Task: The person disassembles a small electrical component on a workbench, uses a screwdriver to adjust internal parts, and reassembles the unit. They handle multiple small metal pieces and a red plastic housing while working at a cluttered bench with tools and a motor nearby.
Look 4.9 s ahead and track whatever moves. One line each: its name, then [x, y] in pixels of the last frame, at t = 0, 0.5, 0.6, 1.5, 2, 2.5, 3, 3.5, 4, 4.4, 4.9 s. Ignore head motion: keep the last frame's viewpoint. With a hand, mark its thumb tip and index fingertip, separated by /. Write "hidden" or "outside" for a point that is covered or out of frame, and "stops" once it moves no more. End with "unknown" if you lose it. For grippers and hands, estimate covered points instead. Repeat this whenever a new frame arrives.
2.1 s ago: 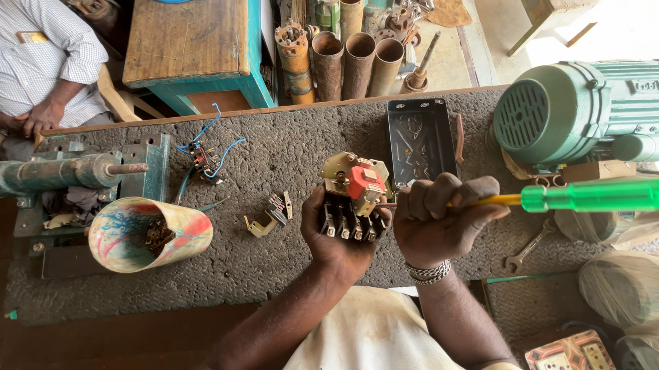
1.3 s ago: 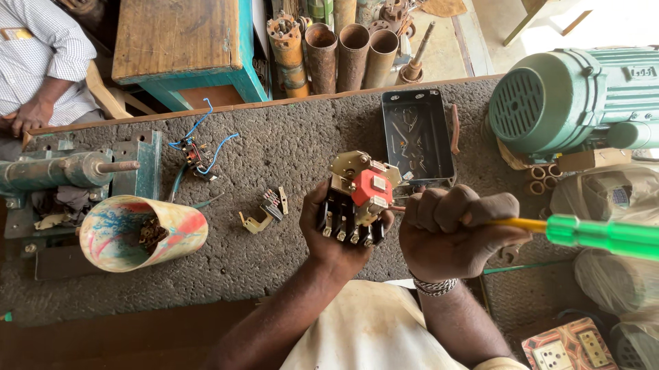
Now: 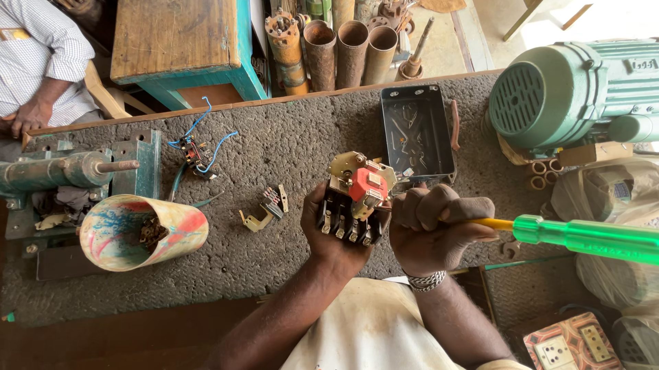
contactor with red plastic housing: [357, 197] [360, 199] [358, 199] [357, 199] [360, 205] [359, 199] [361, 203] [361, 203] [358, 202] [358, 200] [295, 184]
screwdriver with green handle and yellow shaft: [494, 224] [515, 202] [515, 228] [493, 215] [486, 175] [499, 208] [478, 264] [479, 272] [476, 272] [482, 306] [547, 278]
left hand: [319, 185]/[356, 174] [323, 185]/[362, 178] [320, 183]/[357, 175] [321, 182]/[354, 174] [327, 189]/[364, 183] [321, 187]/[357, 175] [324, 191]/[358, 180] [324, 190]/[359, 178] [320, 187]/[356, 182] [318, 188]/[350, 175] [247, 188]/[293, 156]
right hand: [495, 236]/[450, 217] [523, 215]/[471, 212] [516, 238]/[466, 221] [499, 227]/[452, 214] [496, 182]/[454, 187] [503, 218]/[455, 211] [488, 280]/[433, 256] [491, 290]/[434, 262] [487, 291]/[431, 260] [484, 314]/[437, 288] [565, 294]/[506, 272]

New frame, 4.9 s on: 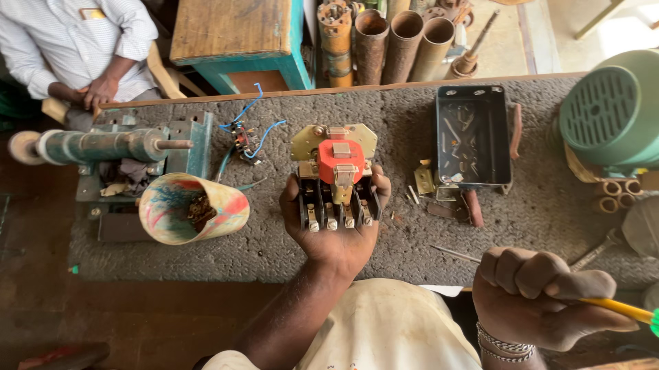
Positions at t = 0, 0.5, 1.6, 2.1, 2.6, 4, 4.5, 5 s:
contactor with red plastic housing: [337, 177] [315, 173] [328, 176] [367, 197] [393, 201] [371, 202] [362, 187] [367, 182]
screwdriver with green handle and yellow shaft: [608, 304] [563, 286] [538, 283] [496, 351] outside [577, 215] stops
folded reddish-brown sandpaper: [473, 208] [473, 208] [473, 208] [473, 208] [473, 208] [473, 208] [472, 201] [456, 201]
left hand: [288, 176]/[337, 147] [260, 181]/[303, 137] [277, 186]/[300, 151] [317, 198]/[352, 159] [391, 225]/[349, 200] [349, 194]/[363, 192] [344, 185]/[358, 189] [359, 204]/[334, 182]
right hand: [629, 325]/[558, 291] [585, 299]/[514, 290] [550, 295]/[495, 281] [538, 369]/[487, 356] outside/[451, 337] [575, 212]/[594, 202] [474, 220]/[478, 200] [451, 219]/[457, 215]

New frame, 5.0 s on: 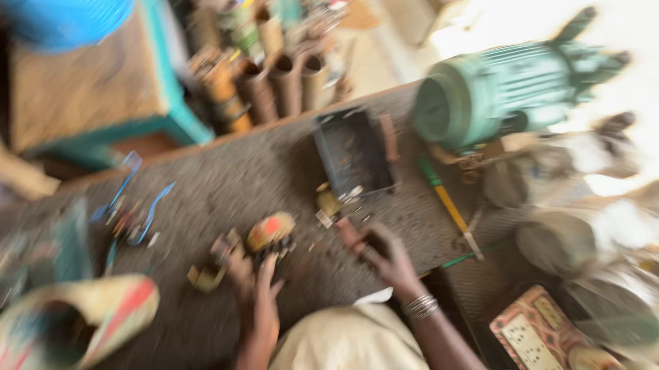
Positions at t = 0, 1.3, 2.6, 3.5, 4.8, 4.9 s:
folded reddish-brown sandpaper: [350, 235] [318, 256] [295, 288] [316, 284] [294, 304] [296, 305]
left hand: [267, 261]/[237, 245] [303, 262]/[295, 251] [308, 271]/[309, 266] [301, 270]/[304, 267] [311, 283]/[313, 278] [311, 283]/[313, 278]
right hand: [355, 247]/[359, 242] [318, 261]/[326, 257] [320, 283]/[318, 269] [318, 278]/[314, 264] [320, 287]/[317, 281] [321, 289]/[319, 283]

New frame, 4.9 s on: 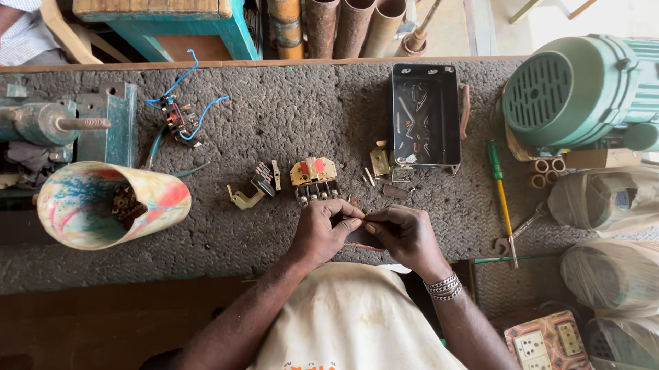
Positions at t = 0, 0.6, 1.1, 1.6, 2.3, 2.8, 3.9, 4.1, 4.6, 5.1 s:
contactor with red plastic housing: [315, 178] [315, 178] [315, 178] [315, 178] [315, 178] [315, 178] [326, 178] [328, 193] [329, 192] [336, 184]
folded reddish-brown sandpaper: [362, 233] [364, 236] [359, 237] [359, 229] [357, 234] [346, 218] [367, 209] [365, 212] [349, 207] [354, 201]
left hand: [359, 220]/[361, 216] [359, 229]/[358, 226] [358, 235]/[356, 226] [354, 229]/[357, 224] [349, 227]/[351, 220] [343, 222]/[345, 210] [329, 206]/[315, 154] [330, 227]/[321, 184] [344, 224]/[328, 173] [345, 218]/[338, 164]
right hand: [368, 228]/[368, 222] [369, 232]/[367, 230] [368, 237]/[365, 235] [365, 235]/[365, 233] [359, 238]/[357, 231] [355, 230]/[352, 222] [379, 219]/[380, 214] [373, 220]/[371, 213] [348, 210]/[354, 211] [349, 201]/[352, 197]

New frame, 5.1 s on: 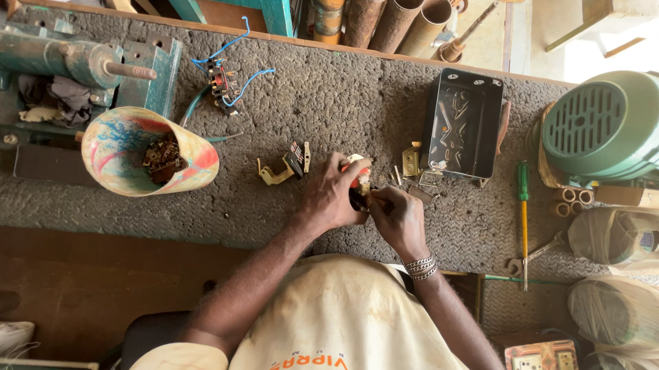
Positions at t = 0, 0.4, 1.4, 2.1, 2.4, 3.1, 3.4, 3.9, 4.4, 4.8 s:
folded reddish-brown sandpaper: [375, 199] [377, 200] [370, 210] [368, 204] [365, 204] [364, 203] [366, 205] [366, 207] stops
right hand: [369, 199]/[372, 195] [376, 199]/[377, 197] [370, 211]/[370, 203] [364, 210]/[368, 198] [362, 209]/[365, 199] [362, 208]/[361, 202] [364, 209]/[364, 200] [365, 214]/[363, 205] [367, 214]/[366, 200] [382, 225]/[381, 213]

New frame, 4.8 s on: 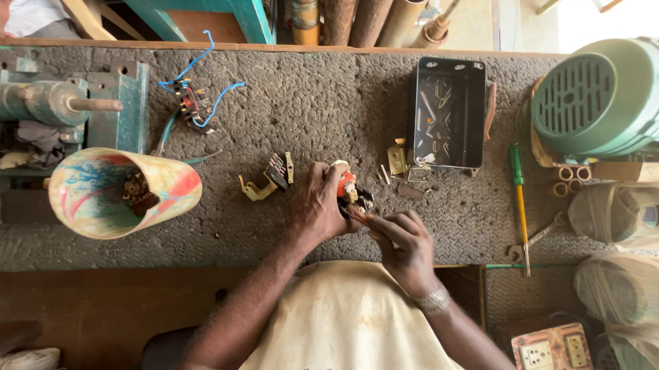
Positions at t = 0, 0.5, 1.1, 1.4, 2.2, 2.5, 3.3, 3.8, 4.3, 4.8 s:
folded reddish-brown sandpaper: [357, 215] [355, 212] [352, 216] [356, 212] [349, 209] [351, 214] [346, 206] stops
left hand: [355, 218]/[341, 164] [348, 219]/[342, 167] [337, 228]/[346, 170] [343, 227]/[345, 172] [330, 219]/[344, 170] [331, 222]/[342, 169] [335, 222]/[337, 168] [331, 218]/[337, 163] [328, 216]/[337, 165] [331, 221]/[338, 169]
right hand: [373, 228]/[371, 216] [358, 217]/[364, 216] [356, 216]/[374, 205] [353, 216]/[373, 200] [352, 211]/[372, 202] [349, 212]/[371, 202] [346, 208]/[369, 198] [348, 205]/[369, 195] [346, 203]/[367, 192] [348, 208]/[367, 198]

